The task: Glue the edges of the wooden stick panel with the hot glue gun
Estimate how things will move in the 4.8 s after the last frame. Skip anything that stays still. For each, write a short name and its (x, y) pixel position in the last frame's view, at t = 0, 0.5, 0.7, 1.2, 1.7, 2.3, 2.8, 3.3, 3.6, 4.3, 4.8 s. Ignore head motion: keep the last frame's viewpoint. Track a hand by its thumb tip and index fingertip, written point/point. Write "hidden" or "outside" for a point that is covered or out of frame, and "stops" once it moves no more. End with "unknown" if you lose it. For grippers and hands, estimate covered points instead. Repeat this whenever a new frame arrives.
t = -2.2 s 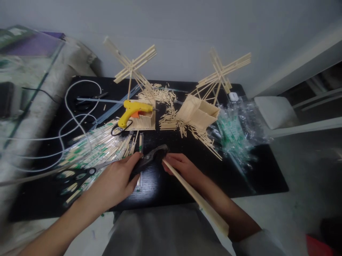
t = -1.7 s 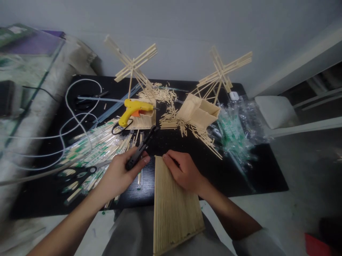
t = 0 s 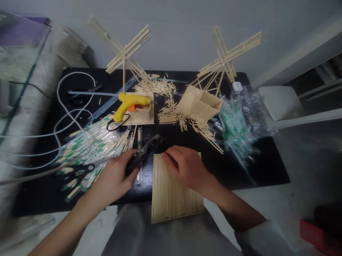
wooden stick panel: (175, 191) (173, 182) (172, 182) (172, 184) (173, 184) (175, 183) (175, 185) (180, 186) (191, 183) (198, 140) (197, 139)
black cutting shears: (142, 154) (145, 158) (146, 159) (147, 157) (147, 156) (148, 157) (136, 150) (104, 144) (101, 142) hidden hidden
left hand: (138, 163)/(141, 158) (135, 171)/(140, 157) (135, 172)/(141, 157) (135, 169)/(138, 154) (133, 165)/(135, 156) (134, 168)/(135, 161) (140, 155)/(135, 159) (108, 150)/(100, 140) (106, 147)/(96, 135) (116, 103)/(119, 111) (134, 115)/(130, 113)
right hand: (163, 153)/(166, 163) (167, 151)/(167, 158) (167, 151)/(166, 159) (169, 151)/(168, 158) (169, 153)/(167, 158) (169, 152)/(169, 159) (169, 154)/(165, 155) (169, 147)/(159, 143) (169, 143)/(161, 139) (170, 127)/(166, 135) (169, 129)/(167, 136)

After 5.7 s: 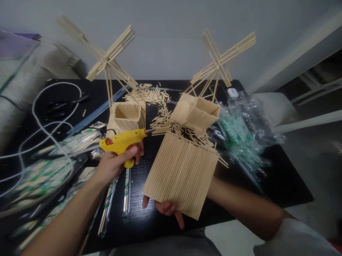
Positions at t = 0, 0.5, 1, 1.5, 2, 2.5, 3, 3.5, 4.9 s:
wooden stick panel: (182, 174) (177, 180) (177, 162) (178, 162) (171, 166) (171, 169) (172, 164) stops
yellow hot glue gun: (122, 142) (128, 148) (126, 144) (115, 143) (114, 144) (119, 147) (120, 144) stops
left hand: (139, 148)/(139, 152) (151, 156)/(140, 155) (150, 156)/(140, 153) (119, 147)/(129, 154) (122, 148)/(130, 156) (125, 150)/(132, 158) (126, 147)/(130, 155) (128, 147)/(131, 154) (128, 147)/(127, 156)

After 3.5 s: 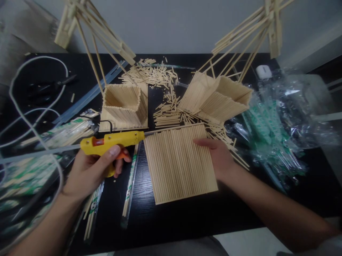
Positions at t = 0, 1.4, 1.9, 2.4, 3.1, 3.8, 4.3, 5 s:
yellow hot glue gun: (111, 144) (109, 143) (104, 142) (109, 143) (109, 143) (111, 143) (105, 141) (111, 144)
left hand: (122, 146)/(128, 153) (123, 145)/(123, 156) (118, 144)/(122, 154) (126, 147)/(124, 153) (121, 145)/(123, 155) (124, 148)/(124, 158) (115, 143)/(119, 152) (125, 150)/(123, 157)
right hand: (190, 143)/(174, 146) (191, 142)/(175, 142) (191, 143)/(175, 143) (192, 145)/(175, 144) (192, 146)/(176, 145) (191, 149)/(175, 148) (195, 146)/(177, 144) (194, 150)/(178, 148)

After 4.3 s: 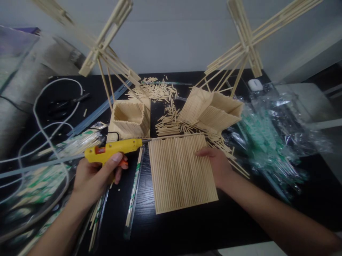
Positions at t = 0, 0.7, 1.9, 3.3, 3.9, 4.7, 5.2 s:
wooden stick panel: (182, 173) (181, 173) (184, 188) (201, 195) stops
yellow hot glue gun: (113, 151) (118, 154) (115, 157) (128, 181) (135, 175) (132, 184) (135, 179)
left hand: (122, 152)/(124, 161) (130, 159)/(128, 166) (119, 160)/(125, 169) (132, 193)/(120, 197) (138, 186)/(132, 196) (136, 198)/(128, 203) (137, 192)/(131, 199)
right hand: (195, 155)/(177, 153) (193, 159)/(179, 157) (181, 165)/(180, 154) (191, 170)/(187, 165) (192, 178)/(184, 167) (193, 179)/(187, 168) (192, 178)/(185, 166)

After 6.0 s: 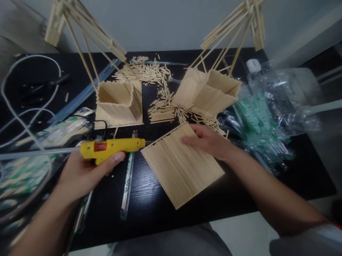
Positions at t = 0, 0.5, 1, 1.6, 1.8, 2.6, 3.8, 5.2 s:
wooden stick panel: (182, 164) (176, 162) (178, 162) (178, 164) (178, 163) (178, 165) (177, 168) (177, 169)
yellow hot glue gun: (111, 149) (116, 149) (118, 148) (119, 149) (119, 149) (120, 150) (122, 152) (124, 152)
left hand: (126, 153)/(118, 156) (128, 151)/(126, 151) (127, 152)/(128, 148) (128, 153)/(129, 151) (128, 153)/(130, 152) (130, 153)/(130, 154) (131, 154)/(128, 159) (133, 156)/(131, 160)
right hand: (177, 144)/(176, 138) (173, 142)/(173, 135) (173, 142)/(173, 136) (173, 144)/(173, 137) (173, 142)/(174, 137) (173, 144)/(171, 139) (172, 148)/(171, 141) (171, 151)/(167, 142)

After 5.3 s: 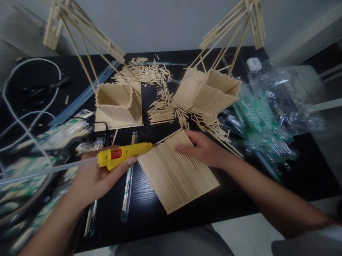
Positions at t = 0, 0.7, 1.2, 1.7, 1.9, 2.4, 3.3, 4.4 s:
wooden stick panel: (177, 170) (179, 177) (183, 179) (184, 181) (183, 180) (171, 175) stops
left hand: (133, 157)/(131, 161) (128, 157)/(125, 171) (126, 167)/(118, 183) (135, 162)/(132, 172) (134, 161)/(132, 168) (135, 159)/(127, 169) (135, 159)/(127, 167) (136, 159)/(137, 159)
right hand: (171, 152)/(169, 143) (173, 163)/(173, 153) (176, 165)/(174, 155) (174, 170)/(174, 161) (173, 166)/(173, 158) (168, 155)/(168, 152) (167, 153)/(165, 152) (167, 154)/(165, 153)

